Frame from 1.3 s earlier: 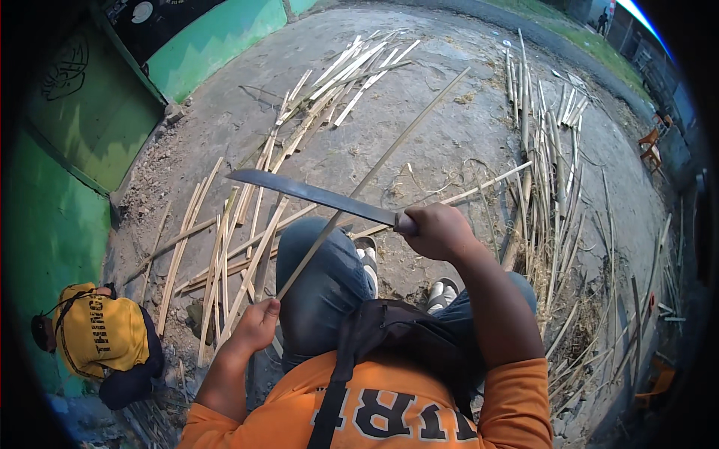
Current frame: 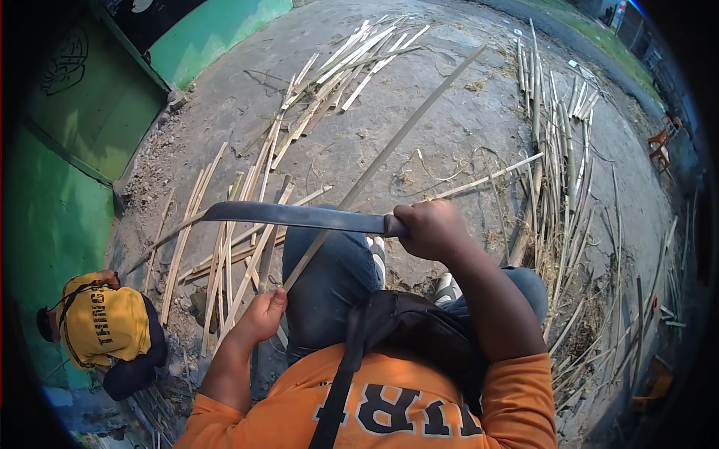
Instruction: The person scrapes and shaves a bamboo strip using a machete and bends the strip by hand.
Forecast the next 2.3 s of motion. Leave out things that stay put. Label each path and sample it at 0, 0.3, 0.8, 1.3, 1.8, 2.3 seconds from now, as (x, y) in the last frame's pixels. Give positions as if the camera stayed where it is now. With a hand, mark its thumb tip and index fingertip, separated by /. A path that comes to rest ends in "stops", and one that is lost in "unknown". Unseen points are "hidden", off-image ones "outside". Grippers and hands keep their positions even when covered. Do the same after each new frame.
machete with long steel blade: (309, 218) (317, 198) (314, 193) (317, 191) (318, 211) (309, 223)
long thin bamboo strip: (376, 165) (375, 161) (377, 159) (373, 155) (378, 155) (374, 150)
right hand: (406, 224)/(410, 219) (410, 217)/(416, 214) (411, 215)/(419, 212) (416, 209)/(424, 208) (419, 223)/(421, 219) (401, 232)/(409, 228)

